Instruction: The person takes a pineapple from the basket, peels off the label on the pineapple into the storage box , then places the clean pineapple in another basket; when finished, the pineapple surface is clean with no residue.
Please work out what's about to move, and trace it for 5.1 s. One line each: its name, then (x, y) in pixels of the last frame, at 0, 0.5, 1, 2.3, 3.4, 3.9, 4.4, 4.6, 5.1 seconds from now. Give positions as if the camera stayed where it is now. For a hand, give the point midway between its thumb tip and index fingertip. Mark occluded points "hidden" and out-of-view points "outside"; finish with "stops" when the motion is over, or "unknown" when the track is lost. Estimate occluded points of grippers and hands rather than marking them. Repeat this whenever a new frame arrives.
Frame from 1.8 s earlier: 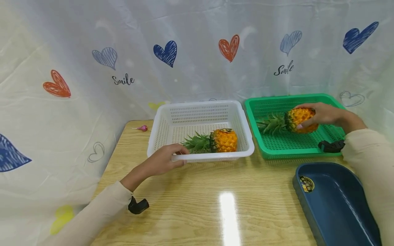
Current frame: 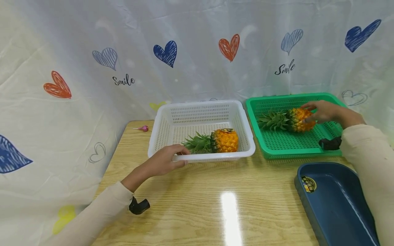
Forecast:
left hand: (187, 161) (188, 161) (188, 161) (188, 161) (188, 161) (187, 161) (187, 161) (185, 158) (168, 143)
right hand: (302, 115) (300, 115) (302, 110) (283, 108) (237, 119) (224, 120) (219, 124) (218, 126) (216, 128)

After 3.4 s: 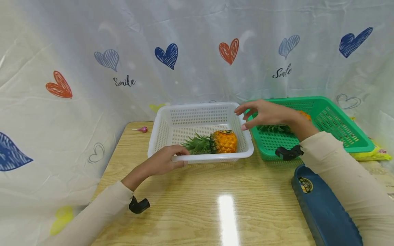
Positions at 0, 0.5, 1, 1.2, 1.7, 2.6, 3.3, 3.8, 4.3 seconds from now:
left hand: (187, 161) (187, 161) (187, 161) (185, 158) (169, 143) (158, 138) stops
right hand: (237, 120) (223, 122) (219, 125) (217, 127) (215, 129) (214, 133) (215, 138) (214, 141) (212, 140)

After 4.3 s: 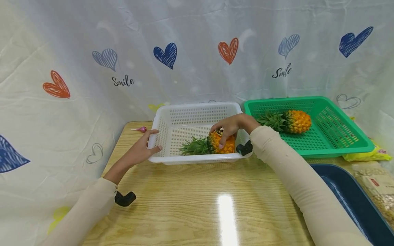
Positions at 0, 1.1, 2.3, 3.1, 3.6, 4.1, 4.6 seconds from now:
orange pineapple with green crown: (214, 143) (218, 131) (227, 140) (237, 160) (240, 177) (241, 190) (239, 196)
round black and gold label: (220, 131) (230, 121) (243, 130) (254, 153) (259, 171) (259, 184) (255, 191)
right hand: (212, 140) (217, 129) (226, 137) (236, 159) (240, 175) (241, 189) (239, 195)

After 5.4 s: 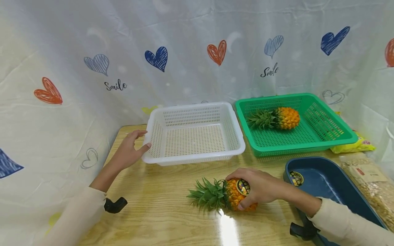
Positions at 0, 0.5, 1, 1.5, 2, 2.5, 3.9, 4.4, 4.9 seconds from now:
round black and gold label: (243, 187) (243, 187) (243, 187) (243, 187) (243, 187) (243, 187) (244, 184) (244, 178) (249, 176)
left hand: (147, 137) (154, 144) (179, 163) (204, 181) (216, 192) stops
right hand: (229, 193) (229, 193) (229, 193) (230, 193) (230, 192) (233, 185) (248, 182) (248, 179) (252, 178)

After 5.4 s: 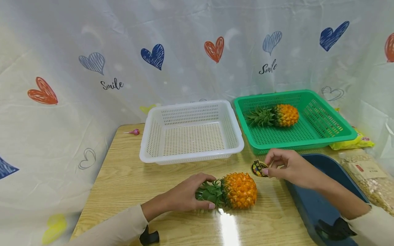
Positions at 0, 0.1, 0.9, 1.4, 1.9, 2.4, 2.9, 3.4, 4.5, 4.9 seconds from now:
round black and gold label: (259, 168) (264, 166) (294, 175) (309, 182) (307, 190) stops
right hand: (265, 169) (269, 167) (295, 169) (310, 178) (306, 185) (309, 186) (308, 178) (290, 170) (233, 177) (227, 186)

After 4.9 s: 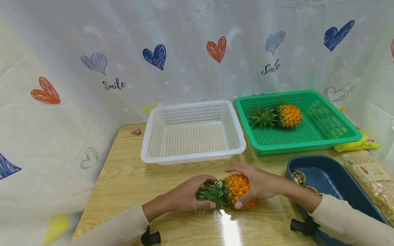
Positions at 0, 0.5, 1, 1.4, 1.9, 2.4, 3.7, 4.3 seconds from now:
orange pineapple with green crown: (231, 192) (230, 193) (232, 194) (239, 192) (258, 177) (279, 154) (294, 141) (297, 133)
left hand: (216, 191) (216, 192) (215, 193) (211, 189) (200, 173) (191, 157) (187, 157) (187, 161)
right hand: (228, 187) (229, 193) (233, 194) (239, 192) (257, 176) (279, 152) (292, 138) (294, 130)

